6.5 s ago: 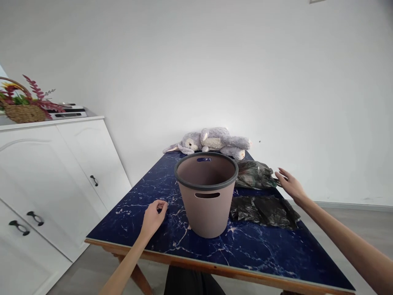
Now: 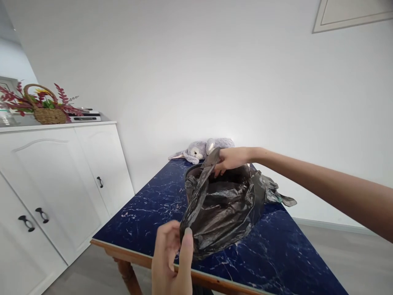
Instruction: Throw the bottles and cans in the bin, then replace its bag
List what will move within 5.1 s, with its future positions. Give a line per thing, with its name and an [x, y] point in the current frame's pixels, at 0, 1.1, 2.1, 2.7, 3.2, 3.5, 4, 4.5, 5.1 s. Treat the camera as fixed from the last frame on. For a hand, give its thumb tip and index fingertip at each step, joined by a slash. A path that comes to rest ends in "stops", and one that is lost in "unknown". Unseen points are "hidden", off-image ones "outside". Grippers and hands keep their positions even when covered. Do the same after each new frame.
mauve plastic waste bin: [216, 193] [216, 193] [215, 209] [281, 219] [289, 214] [292, 211] stops
empty black bin liner: [221, 206] [214, 197] [218, 201] [292, 214] [303, 208] [308, 207] stops
left hand: [184, 225]/[178, 220] [175, 177]/[175, 175] [193, 240]/[182, 201] [190, 232]/[186, 210] [190, 231]/[186, 211] [190, 229]/[187, 211] [188, 225]/[187, 212] stops
right hand: [209, 174]/[209, 175] [229, 154]/[217, 166] [236, 194]/[230, 180] [315, 225]/[299, 214] [321, 216]/[319, 199] [262, 265]/[254, 259] [233, 241]/[230, 243] stops

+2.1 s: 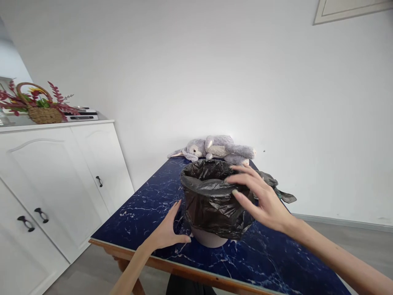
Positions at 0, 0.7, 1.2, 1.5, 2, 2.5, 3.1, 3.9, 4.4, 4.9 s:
mauve plastic waste bin: [212, 206] [279, 215] [287, 210] [290, 208] stops
empty black bin liner: [216, 198] [291, 211] [301, 204] [306, 203] stops
left hand: [191, 238]/[180, 200] [188, 229]/[184, 208] [188, 228]/[185, 209] [189, 227]/[186, 209] [186, 223]/[186, 210] [186, 222]/[186, 211] [185, 222]/[186, 212] [186, 221]/[186, 212] [190, 217]/[193, 210] [225, 188]/[227, 184]
right hand: [233, 192]/[227, 177] [313, 221]/[297, 210] [320, 212]/[318, 195] [260, 262]/[252, 256] [231, 238]/[229, 240] [232, 239]/[229, 241] [232, 239]/[230, 241] [232, 238]/[230, 240] stops

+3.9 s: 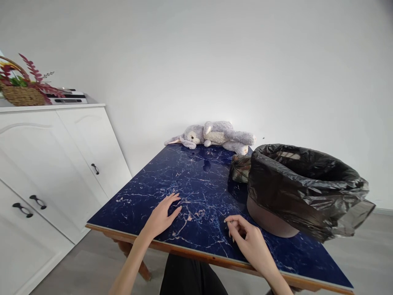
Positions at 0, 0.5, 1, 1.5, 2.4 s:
tied full trash bag: [241, 169] [241, 169] [241, 169] [230, 169] [213, 169]
left hand: [181, 207]/[182, 199] [186, 203]/[189, 196] [222, 174]/[224, 171] unknown

